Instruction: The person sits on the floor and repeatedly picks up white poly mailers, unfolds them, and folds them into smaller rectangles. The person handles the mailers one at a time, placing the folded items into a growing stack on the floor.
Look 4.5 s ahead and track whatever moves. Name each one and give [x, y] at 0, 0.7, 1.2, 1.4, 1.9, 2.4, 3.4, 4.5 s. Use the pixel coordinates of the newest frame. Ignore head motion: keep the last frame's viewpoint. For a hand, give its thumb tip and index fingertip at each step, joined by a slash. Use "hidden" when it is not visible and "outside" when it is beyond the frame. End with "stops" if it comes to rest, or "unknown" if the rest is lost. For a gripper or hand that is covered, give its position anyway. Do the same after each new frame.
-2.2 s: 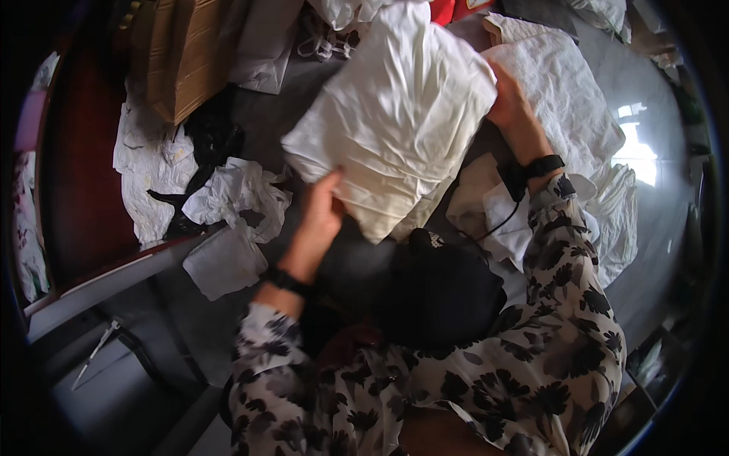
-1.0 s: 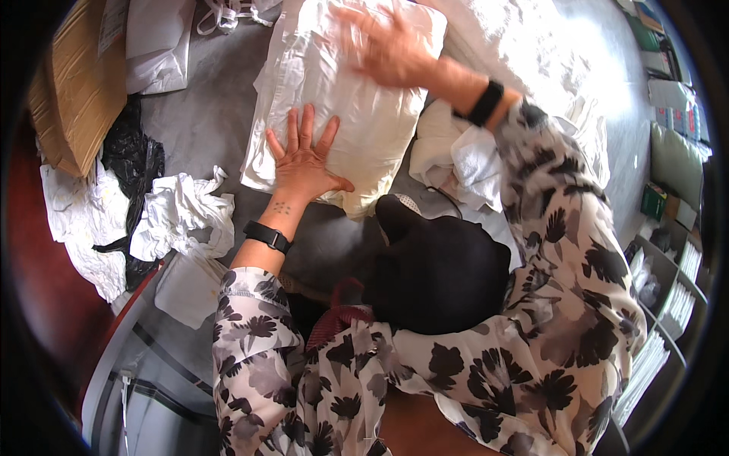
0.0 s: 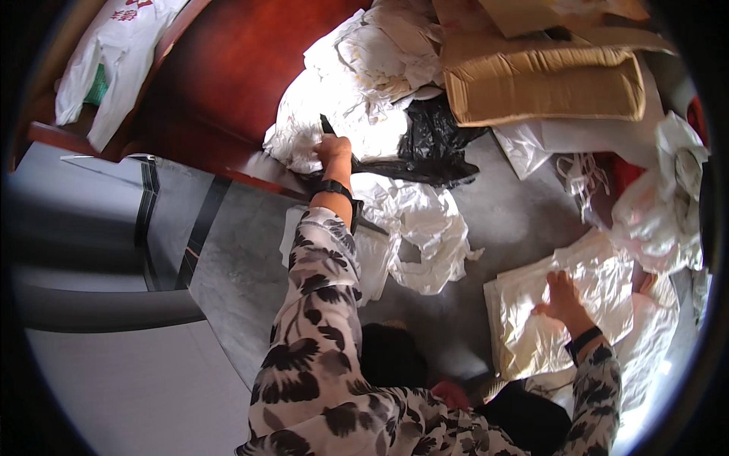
large yellow-stained white sheet: [325, 120] [334, 115] [356, 155] [482, 243] [539, 266] [559, 292] [512, 294] [580, 315]
left hand: [341, 141]/[331, 141] [291, 128]/[288, 132] [304, 135]/[300, 112] [501, 335]/[525, 324] [467, 179]/[466, 147] [573, 278]/[585, 258] [585, 357]/[596, 325] [509, 282]/[521, 255]
right hand: [535, 313]/[550, 279] [535, 312]/[551, 276] [537, 276]/[550, 243] [540, 262]/[573, 196] [629, 296]/[629, 267] [623, 309]/[630, 290] [585, 346]/[601, 328] unknown

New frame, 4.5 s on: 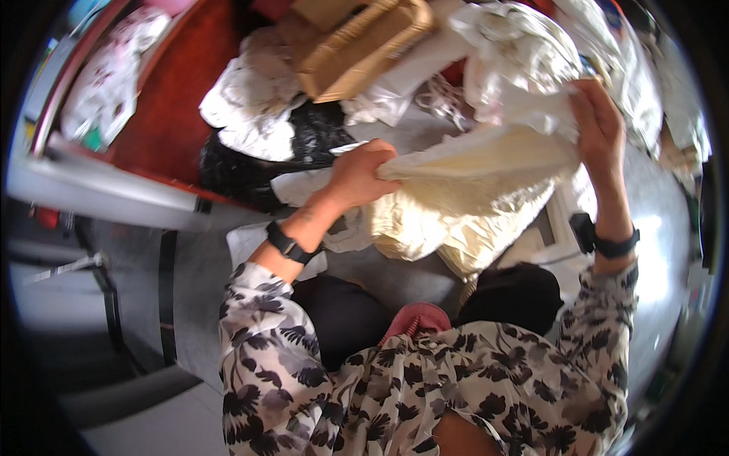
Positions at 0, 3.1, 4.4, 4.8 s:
large yellow-stained white sheet: [473, 177] [399, 179] [528, 199] [488, 178]
left hand: [396, 184]/[393, 162] [177, 139]/[185, 139] [506, 73]/[493, 63] [495, 56]/[467, 52]
right hand: [576, 99]/[568, 89] [665, 173]/[663, 164] [545, 162]/[549, 149] [506, 220]/[501, 205]

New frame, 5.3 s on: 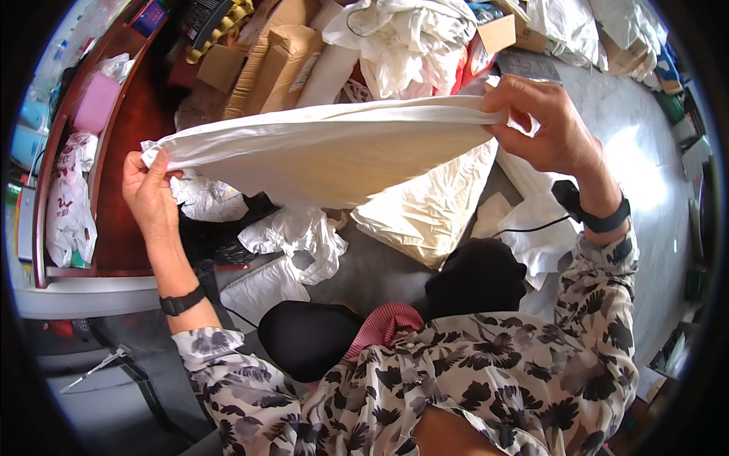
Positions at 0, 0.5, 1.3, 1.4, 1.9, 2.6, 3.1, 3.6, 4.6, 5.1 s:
large yellow-stained white sheet: [330, 148] [304, 210] [323, 165] [318, 177] [357, 165] [386, 145] [375, 100] [419, 204] [411, 185] [415, 181]
left hand: [159, 143]/[151, 154] [174, 131]/[164, 143] [159, 154]/[150, 165] [161, 151]/[152, 162] [174, 132]/[169, 122] [191, 104]/[199, 93] [145, 104]/[150, 81] [306, 280]/[311, 271] [334, 209]/[339, 202] [378, 209]/[372, 183]
right hand: [494, 118]/[489, 103] [480, 256]/[468, 265] [497, 152]/[494, 147] [499, 182]/[494, 172] [496, 45]/[494, 28] [575, 66]/[569, 42] [617, 56]/[613, 33] [559, 216]/[558, 210] [490, 161]/[482, 162] [455, 186]/[444, 168]

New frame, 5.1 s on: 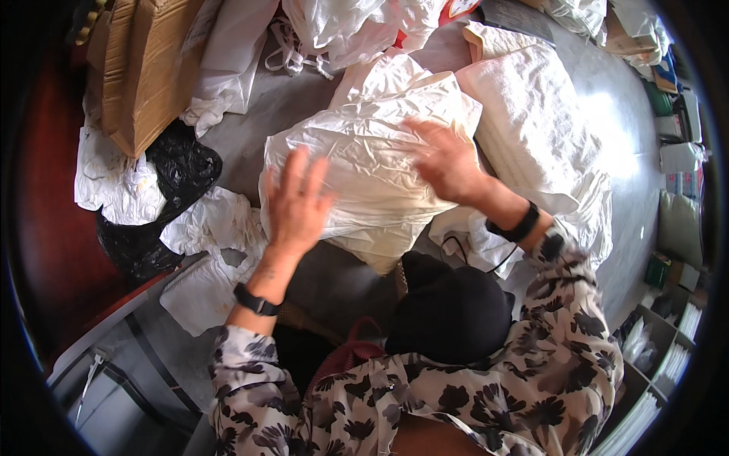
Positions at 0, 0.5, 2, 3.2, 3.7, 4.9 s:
large yellow-stained white sheet: [370, 160] [370, 160] [158, 258] [385, 157] [387, 165] [382, 151]
left hand: [323, 198]/[314, 167] [359, 215]/[347, 171] [99, 276]/[86, 185] [313, 203]/[296, 185] [305, 204]/[305, 199] [387, 211]/[392, 180]
right hand: [424, 171]/[411, 149] [416, 157]/[396, 130] [383, 190]/[345, 245] [451, 116]/[444, 92] [410, 77]/[402, 75] [392, 136]/[371, 121]

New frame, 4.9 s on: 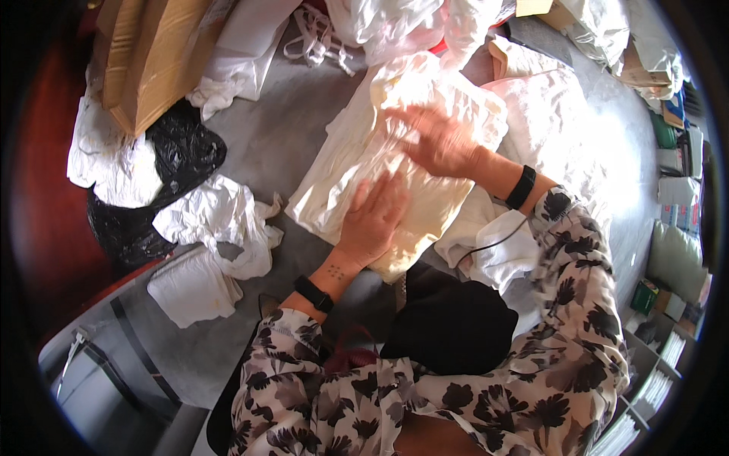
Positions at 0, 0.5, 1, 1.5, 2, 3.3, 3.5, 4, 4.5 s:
ragged white sheet: hidden hidden hidden [97, 123] [97, 123] [83, 113] [72, 127] [78, 173] [175, 256]
left hand: [396, 219]/[407, 189] [387, 227]/[381, 179] [382, 223]/[376, 172] [408, 261]/[418, 207] [175, 162]/[172, 161] [122, 96]/[118, 94] [93, 103]/[87, 104] [86, 222]/[76, 217] [163, 245]/[155, 249]
right hand: [411, 143]/[392, 125] [405, 201]/[388, 156] [416, 255]/[392, 247] [408, 141]/[389, 88] [366, 189]/[365, 143] [373, 184]/[369, 147] [370, 183]/[366, 145] [360, 180]/[356, 138] [302, 217]/[289, 179]

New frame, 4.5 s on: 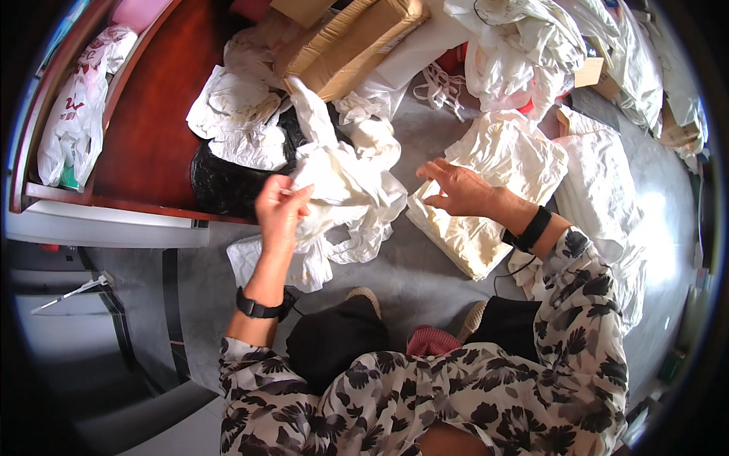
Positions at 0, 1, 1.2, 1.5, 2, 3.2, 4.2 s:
ragged white sheet: [342, 182] [337, 218] [348, 204] [481, 140] [480, 180] [479, 197] [501, 203]
narrow white strip: hidden hidden hidden [239, 110] [265, 169] [365, 145] [394, 117]
left hand: [309, 186]/[298, 187] [330, 189]/[323, 133] [296, 119]/[302, 105] [189, 83]/[188, 71] [223, 91]/[229, 96] [354, 156]/[353, 149] [416, 140]/[422, 121]
right hand: [428, 201]/[423, 173] [373, 167]/[342, 150] [399, 109]/[384, 95] [551, 67]/[543, 54] [590, 187]/[589, 185] [559, 216]/[565, 222] [610, 208]/[608, 197]

